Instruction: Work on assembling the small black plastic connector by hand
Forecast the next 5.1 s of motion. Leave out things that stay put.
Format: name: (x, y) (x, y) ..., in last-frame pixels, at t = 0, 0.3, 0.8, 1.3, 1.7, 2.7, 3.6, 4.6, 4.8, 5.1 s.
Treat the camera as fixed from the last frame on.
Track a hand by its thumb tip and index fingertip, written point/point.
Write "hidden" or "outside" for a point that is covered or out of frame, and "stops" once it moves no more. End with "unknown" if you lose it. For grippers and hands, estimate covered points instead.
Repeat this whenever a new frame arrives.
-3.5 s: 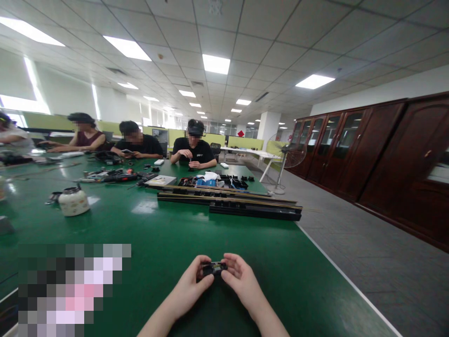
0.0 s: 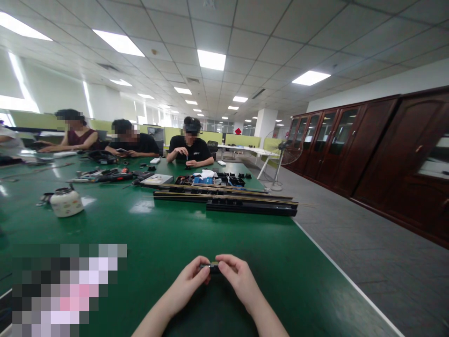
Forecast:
small gray plastic wheel: hidden hidden hidden hidden (219, 260) (233, 248) (239, 245) (218, 260) hidden hidden
right hand: (219, 262)/(214, 259) (216, 264)/(213, 261) (215, 268)/(213, 263) (214, 271)/(213, 265) (218, 265)/(217, 258) (237, 250)/(236, 244) (243, 246)/(242, 241) (219, 262)/(218, 255) (217, 272)/(213, 266) (218, 276)/(213, 268)

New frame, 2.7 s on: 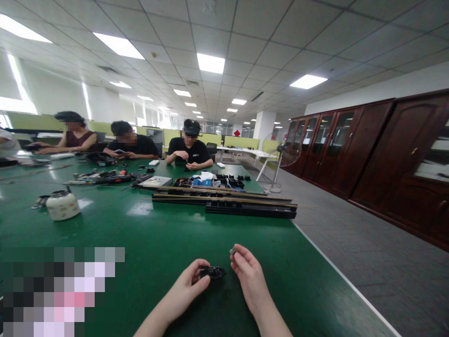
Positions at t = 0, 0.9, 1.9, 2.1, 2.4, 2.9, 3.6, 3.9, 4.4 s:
small gray plastic wheel: (232, 252) (238, 249) (218, 264) hidden hidden hidden hidden hidden hidden
left hand: (212, 277)/(211, 269) (211, 277)/(212, 269) (212, 277)/(211, 270) (211, 277)/(211, 269) (213, 278)/(212, 270) (211, 273)/(208, 267) (207, 279)/(207, 276) (205, 277)/(208, 272) (204, 273)/(208, 271)
right hand: (236, 253)/(235, 247) (242, 249)/(242, 245) (218, 266)/(217, 259) (216, 277)/(212, 270) (217, 280)/(212, 273) (216, 277)/(213, 262) (219, 279)/(215, 265) (220, 276)/(217, 265) (221, 271)/(217, 265)

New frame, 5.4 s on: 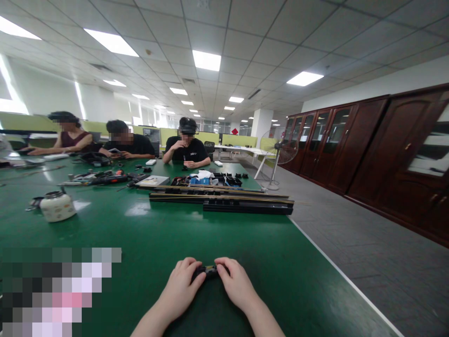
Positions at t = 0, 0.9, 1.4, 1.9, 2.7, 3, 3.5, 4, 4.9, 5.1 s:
small gray plastic wheel: hidden hidden hidden hidden (231, 247) (239, 245) (240, 243) (229, 247) hidden hidden
left hand: (203, 273)/(204, 267) (202, 284)/(205, 271) (201, 287)/(206, 270) (202, 285)/(207, 270) (200, 281)/(205, 267) (200, 281)/(205, 264) (200, 281)/(205, 264) (200, 281)/(205, 265) (200, 280)/(205, 265) (200, 276)/(205, 264)
right hand: (219, 264)/(213, 262) (218, 264)/(211, 263) (214, 285)/(209, 275) (215, 272)/(212, 264) (233, 247)/(233, 243) (244, 243)/(244, 241) (243, 244)/(244, 241) (231, 248)/(232, 243) (212, 285)/(205, 269) (215, 279)/(208, 262)

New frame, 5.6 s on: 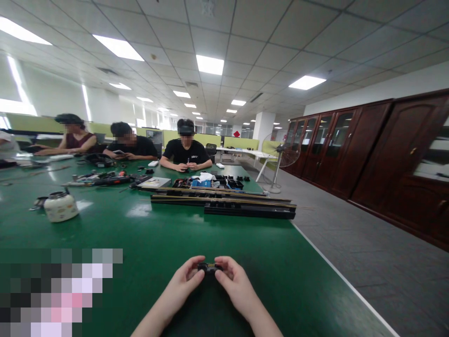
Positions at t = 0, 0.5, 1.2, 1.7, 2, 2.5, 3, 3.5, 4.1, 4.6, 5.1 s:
right hand: (215, 271)/(214, 261) (216, 269)/(211, 269) (216, 266)/(217, 258) (216, 266)/(218, 258) (218, 263)/(220, 257) (220, 262)/(218, 260) (218, 264)/(213, 259) (213, 274)/(210, 267) (215, 279)/(210, 274) (215, 278)/(209, 271) (218, 263)/(216, 259)

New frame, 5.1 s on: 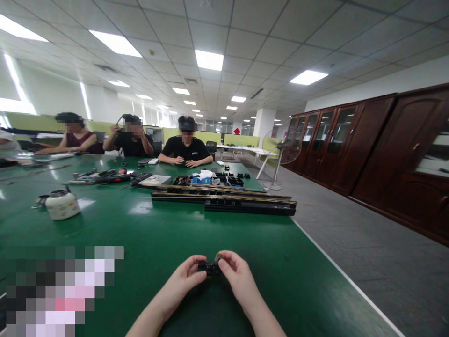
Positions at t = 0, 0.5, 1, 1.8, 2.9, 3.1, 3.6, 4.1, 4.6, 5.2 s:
small gray plastic wheel: (218, 257) (230, 248) (238, 244) (240, 242) hidden hidden hidden hidden hidden hidden
right hand: (218, 259)/(216, 255) (234, 248)/(233, 242) (242, 245)/(242, 241) (243, 245)/(244, 240) (213, 275)/(209, 267) (213, 273)/(209, 265) (213, 274)/(211, 258) (215, 267)/(215, 256) (216, 264)/(216, 256) (217, 264)/(212, 264)

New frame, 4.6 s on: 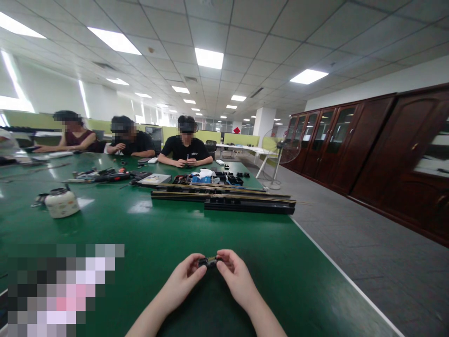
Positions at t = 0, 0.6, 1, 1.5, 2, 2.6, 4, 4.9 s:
small gray plastic wheel: hidden hidden hidden hidden hidden hidden (225, 250) (243, 241)
left hand: (207, 267)/(207, 259) (207, 267)/(207, 255) (207, 268)/(210, 260) (206, 266)/(206, 255) (204, 273)/(208, 264) (201, 278)/(207, 262) stops
right hand: (216, 261)/(216, 254) (216, 261)/(212, 262) (217, 262)/(212, 262) (217, 262)/(214, 256) (218, 268)/(214, 257) (220, 267)/(211, 261) (225, 251)/(227, 245) (247, 242)/(245, 240)

